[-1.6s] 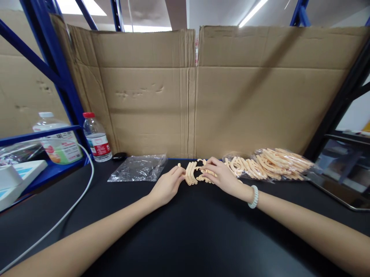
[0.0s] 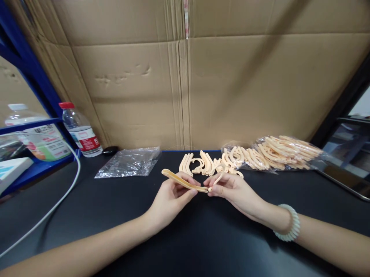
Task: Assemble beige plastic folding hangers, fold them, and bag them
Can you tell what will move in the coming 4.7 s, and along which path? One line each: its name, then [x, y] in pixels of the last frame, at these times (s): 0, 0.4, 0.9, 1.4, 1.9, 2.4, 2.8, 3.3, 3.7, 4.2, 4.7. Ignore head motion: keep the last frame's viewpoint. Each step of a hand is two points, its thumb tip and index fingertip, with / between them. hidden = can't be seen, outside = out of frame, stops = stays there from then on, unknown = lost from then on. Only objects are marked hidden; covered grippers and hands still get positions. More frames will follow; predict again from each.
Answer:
beige plastic hanger arm: [184, 182] [188, 206] [184, 192] [186, 187] [181, 181] [175, 177] [175, 177] [178, 181] [180, 183] [182, 186] [181, 182]
beige plastic hanger hook: [219, 178] [216, 177] [220, 181] [219, 183] [205, 173] [198, 166] [198, 166] [195, 180] [197, 182] [198, 186] [201, 179]
beige plastic hanger arm: hidden hidden hidden hidden hidden [202, 159] [214, 158] [215, 166] [216, 177] [215, 180] [213, 175]
left hand: [199, 190]/[195, 187] [203, 200]/[199, 201] [204, 199]/[196, 198] [204, 200]/[196, 195] [206, 197]/[199, 191] [200, 187]/[196, 183] [203, 190]/[197, 185] [206, 199]/[200, 194] [206, 202]/[201, 197] [210, 205]/[204, 202] [209, 200]/[202, 197]
right hand: [211, 189]/[211, 187] [208, 190]/[210, 191] [208, 192]/[213, 192] [207, 195]/[213, 196] [211, 177]/[206, 175] [207, 167]/[204, 170] [225, 155]/[220, 154] [212, 189]/[212, 181] [208, 195]/[206, 192] [208, 199]/[206, 196] [206, 201]/[211, 198]

